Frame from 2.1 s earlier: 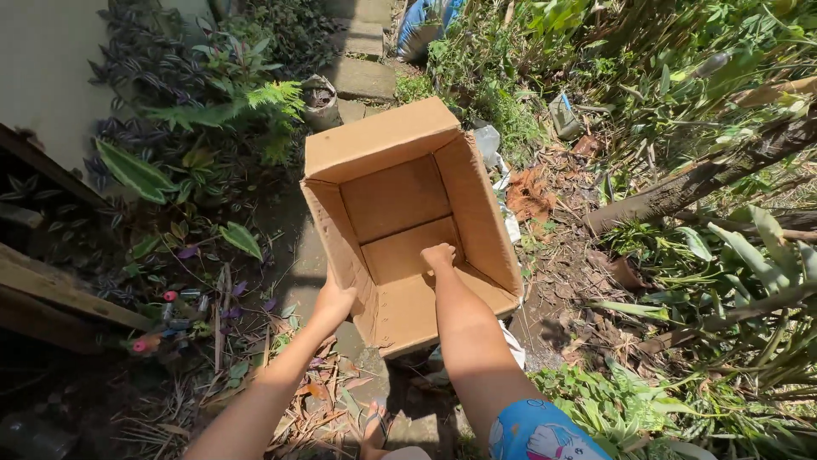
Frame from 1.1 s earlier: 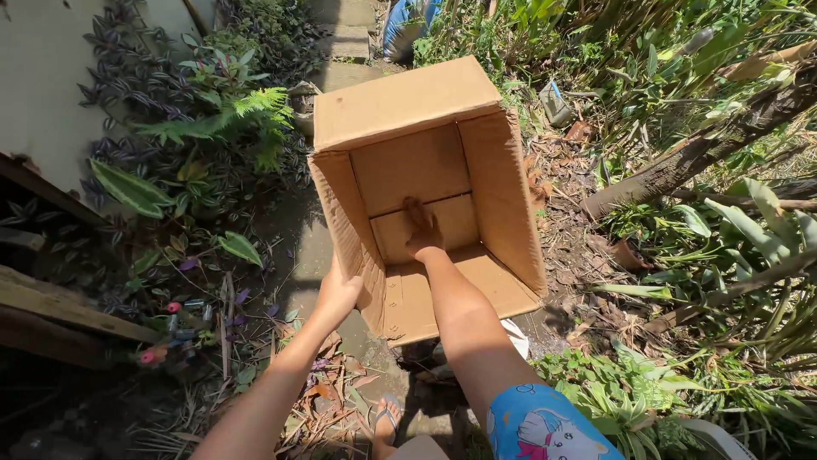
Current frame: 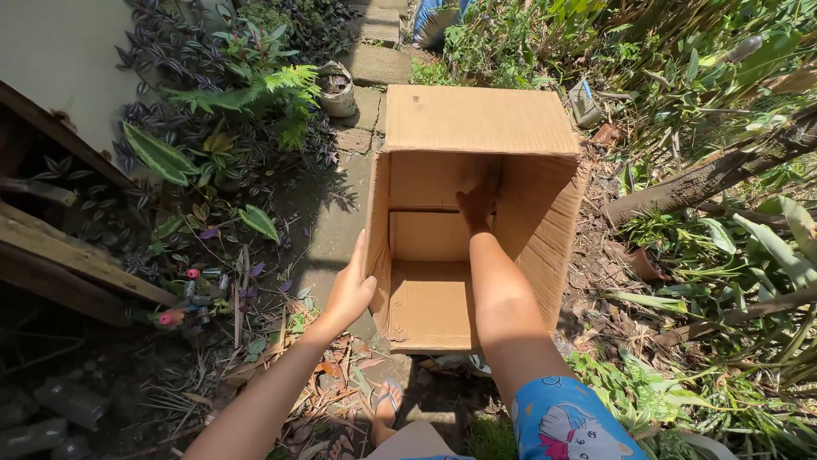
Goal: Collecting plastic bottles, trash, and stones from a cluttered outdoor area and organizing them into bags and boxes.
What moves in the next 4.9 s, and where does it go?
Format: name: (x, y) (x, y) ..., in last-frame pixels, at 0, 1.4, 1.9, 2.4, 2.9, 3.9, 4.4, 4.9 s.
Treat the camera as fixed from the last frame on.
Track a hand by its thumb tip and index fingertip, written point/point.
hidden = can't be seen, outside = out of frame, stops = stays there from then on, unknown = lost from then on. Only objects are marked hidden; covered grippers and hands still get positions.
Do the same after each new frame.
brown cardboard box: (470, 217) (459, 174) (428, 188) (429, 205) (462, 202) (441, 268) (400, 249) (412, 268)
left hand: (365, 280)/(354, 229) (354, 262)/(338, 209) (346, 267)/(324, 222) (374, 279)/(395, 257) (353, 264)/(309, 225) (342, 239)/(355, 233) (360, 245)/(349, 251) (351, 256)/(344, 260)
right hand: (458, 186)/(483, 172) (406, 192)/(410, 166) (391, 248)/(386, 242) (398, 228)/(399, 207) (448, 245)/(452, 228) (543, 306)/(523, 298) (503, 283)/(475, 271) (392, 233)/(417, 184)

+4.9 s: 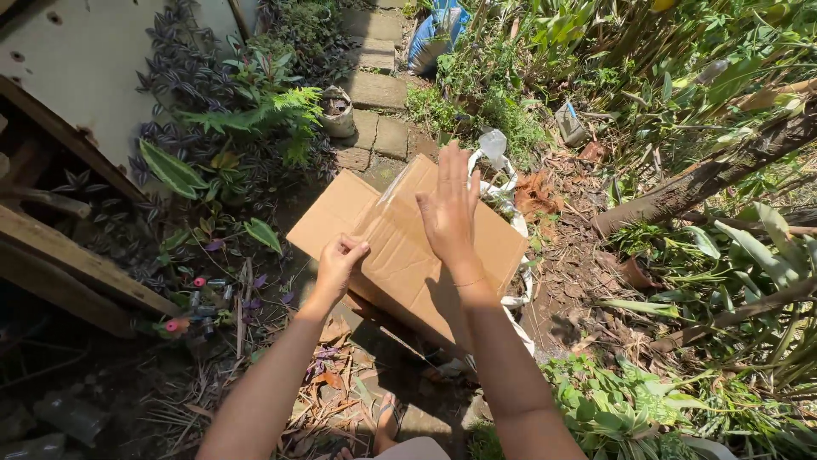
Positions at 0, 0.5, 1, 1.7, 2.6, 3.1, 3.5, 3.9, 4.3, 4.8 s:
brown cardboard box: (419, 253) (386, 304) (373, 296) (383, 254) (401, 172) (383, 173) (376, 142) (370, 109) (370, 18) outside
left hand: (364, 243)/(357, 247) (377, 235)/(368, 237) (387, 234)/(379, 234) (351, 220)/(350, 217) (351, 213)/(352, 191) (323, 215)/(333, 216) (326, 203)/(334, 199) (310, 147)/(279, 138) (315, 33)/(318, 8) outside
right hand: (403, 212)/(424, 169) (442, 196)/(460, 172) (429, 247)/(441, 222) (458, 258)/(438, 254) (454, 208)/(448, 190) (446, 206)/(434, 209) (447, 202)/(433, 207) (417, 155)/(408, 159) (421, 73)/(416, 78) (430, 21)/(426, 25)

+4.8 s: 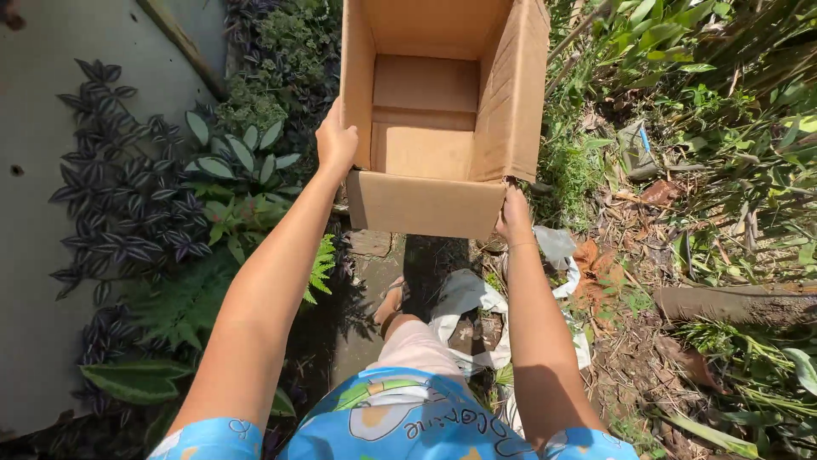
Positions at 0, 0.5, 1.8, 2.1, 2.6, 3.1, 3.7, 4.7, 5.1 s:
brown cardboard box: (437, 109) (437, 4) outside outside outside outside outside outside outside
left hand: (351, 128)/(342, 92) (373, 26)/outside outside outside outside outside outside outside outside
right hand: (507, 183)/(499, 186) (502, 31)/(519, 24) outside outside outside outside outside outside outside

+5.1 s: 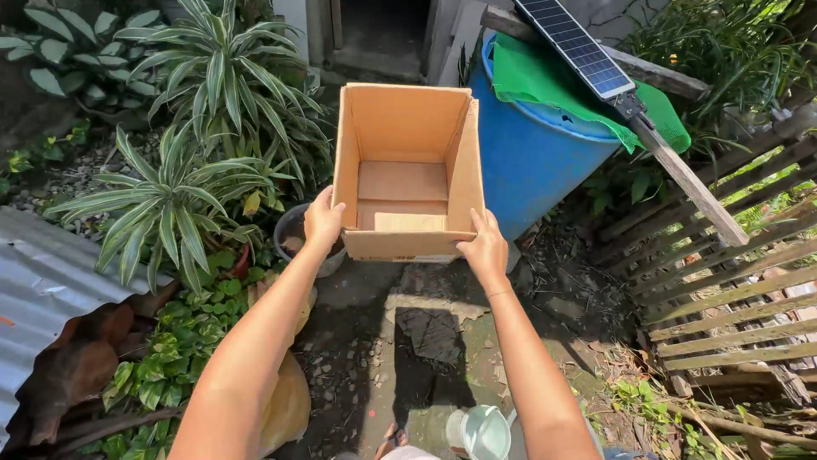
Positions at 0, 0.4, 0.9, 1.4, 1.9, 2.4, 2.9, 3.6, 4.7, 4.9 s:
brown cardboard box: (407, 172) (405, 56) (383, 2) outside outside outside outside outside outside outside
left hand: (342, 204)/(333, 186) (356, 111)/(337, 103) (344, 40)/(338, 30) outside outside outside outside outside outside outside
right hand: (457, 245)/(474, 209) (448, 131)/(463, 99) (412, 53)/(425, 28) (413, 2)/outside outside outside outside outside outside outside

